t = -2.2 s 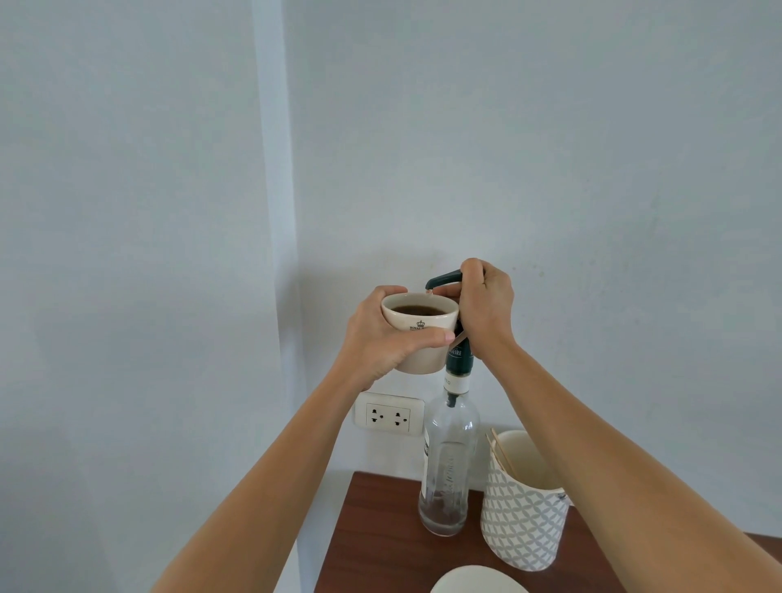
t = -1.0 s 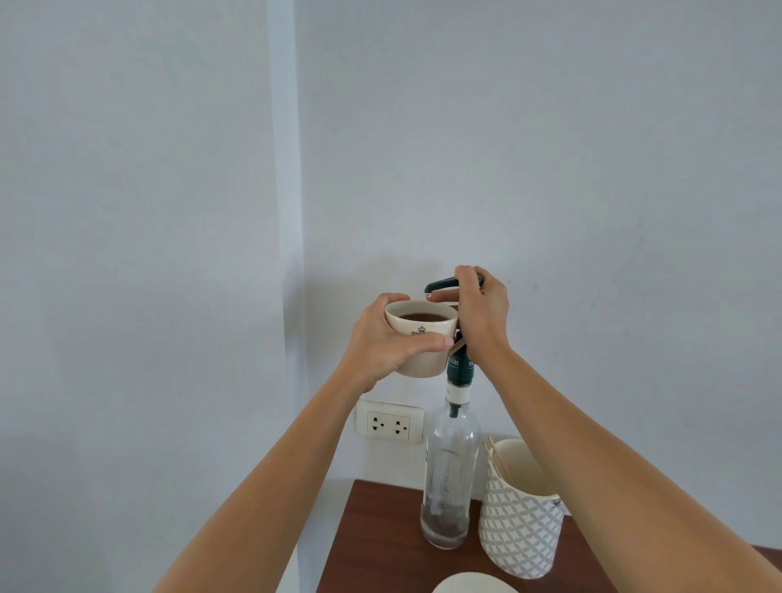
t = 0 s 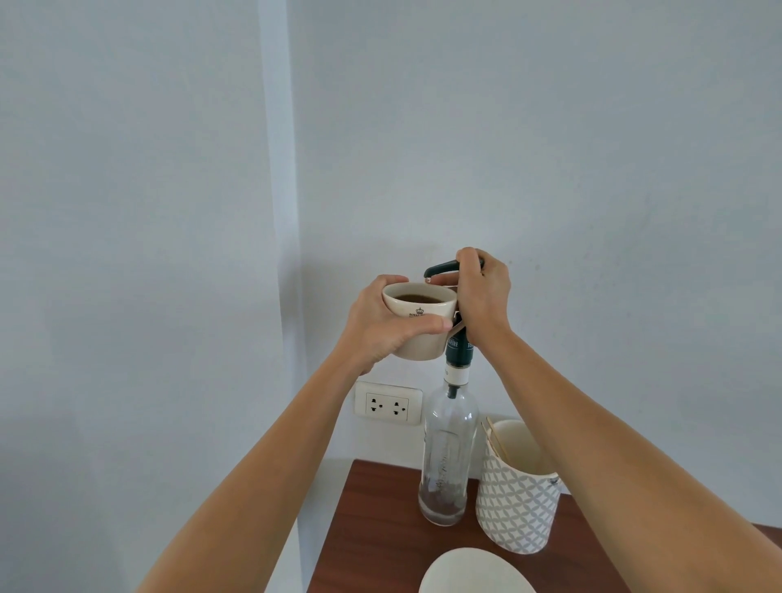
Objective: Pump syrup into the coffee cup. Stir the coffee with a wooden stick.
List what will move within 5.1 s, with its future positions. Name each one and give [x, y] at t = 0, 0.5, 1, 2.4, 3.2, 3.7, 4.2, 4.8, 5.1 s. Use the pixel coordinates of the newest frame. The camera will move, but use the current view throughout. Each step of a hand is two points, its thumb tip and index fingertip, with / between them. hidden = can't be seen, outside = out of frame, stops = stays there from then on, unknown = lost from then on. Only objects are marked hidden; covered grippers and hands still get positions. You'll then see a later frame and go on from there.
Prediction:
cream coffee cup: [419, 318] [420, 318] [420, 318] [453, 553] outside stops
wooden stir stick: hidden hidden hidden [492, 442] [544, 573] [509, 562] [509, 560] [539, 563] [507, 550]
left hand: [454, 323]/[416, 283] [453, 324]/[416, 284] [453, 321]/[416, 282] outside/[451, 507] outside/[471, 539] stops
right hand: [463, 261]/[452, 277] [463, 264]/[453, 281] [459, 255]/[446, 274] [504, 455]/[503, 457] [546, 538]/[557, 549] [508, 547]/[506, 559] [509, 538]/[509, 554] [529, 543]/[537, 574] [502, 534]/[505, 557]

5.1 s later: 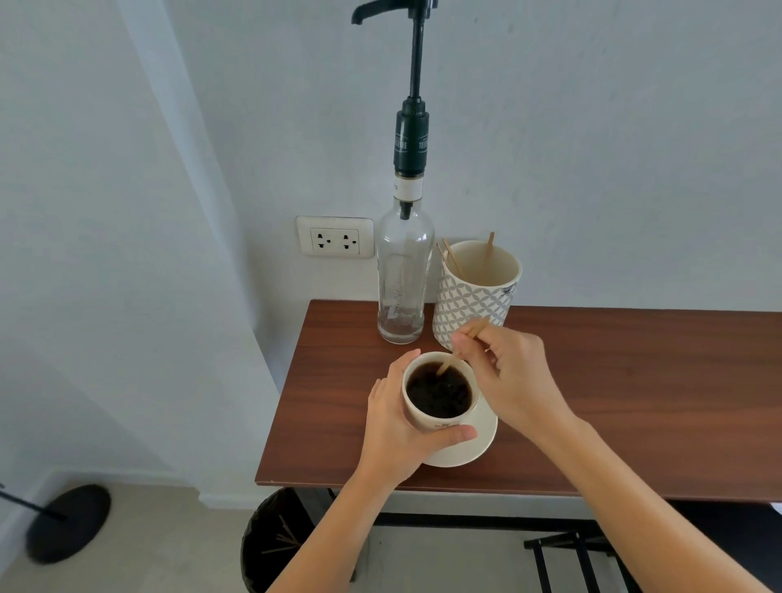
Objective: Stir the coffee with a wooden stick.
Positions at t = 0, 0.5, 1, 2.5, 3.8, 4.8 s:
wooden stir stick: [459, 350] [476, 338] [484, 350] [481, 350] [464, 358] [535, 299]
left hand: [478, 423]/[428, 352] [478, 423]/[428, 350] [476, 423]/[428, 351] [476, 427]/[430, 351] [477, 428]/[428, 354] [448, 420]/[402, 343]
right hand: [455, 338]/[457, 356] [467, 329]/[476, 351] [475, 336]/[486, 359] [480, 330]/[475, 354] [461, 340]/[460, 361] [562, 269]/[542, 289]

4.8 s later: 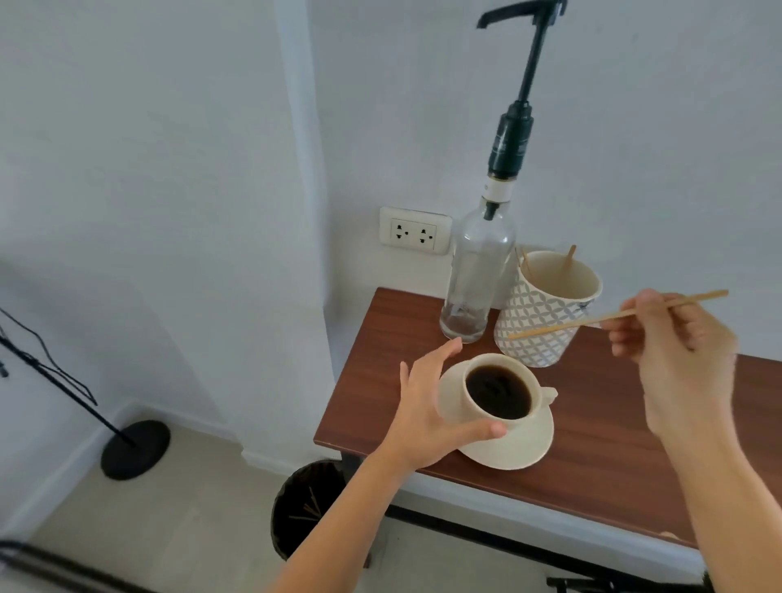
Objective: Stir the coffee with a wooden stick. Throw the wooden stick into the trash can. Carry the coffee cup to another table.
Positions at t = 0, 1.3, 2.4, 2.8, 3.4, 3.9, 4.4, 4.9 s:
cream coffee cup: [500, 396] [500, 396] [500, 396] [496, 391] [495, 418] [493, 459] [430, 500] outside
cream saucer: [499, 419] [499, 419] [499, 419] [489, 419] [484, 446] [484, 486] [431, 526] outside
left hand: [505, 419]/[466, 338] [258, 303]/[244, 275] [499, 419]/[479, 358] [492, 428]/[461, 355] [469, 458]/[453, 387] [463, 503]/[446, 419] [388, 573]/[370, 505] outside
right hand: [652, 289]/[627, 306] [274, 364]/[282, 361] [547, 406]/[542, 392] [541, 419]/[547, 403] [526, 465]/[544, 445] [517, 515]/[543, 472] [485, 559]/[485, 486] outside

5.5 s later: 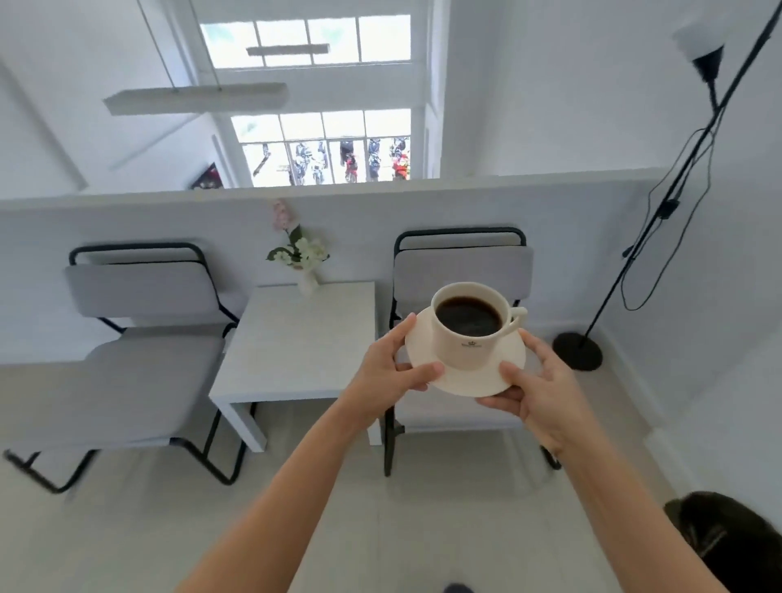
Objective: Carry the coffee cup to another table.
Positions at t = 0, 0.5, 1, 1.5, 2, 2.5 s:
cream coffee cup: [468, 324] [317, 282] [278, 272] [287, 293] [299, 328] [301, 341]
cream saucer: [466, 351] [322, 301] [281, 284] [287, 301] [298, 334] [302, 346]
left hand: [440, 367]/[419, 316] [300, 315]/[282, 281] [264, 296]/[252, 271] [273, 308]/[271, 283] [287, 343]/[285, 322] [289, 356]/[288, 336]
right hand: [500, 366]/[511, 330] [343, 299]/[347, 276] [295, 281]/[304, 264] [294, 300]/[309, 290] [306, 334]/[317, 322] [309, 345]/[320, 334]

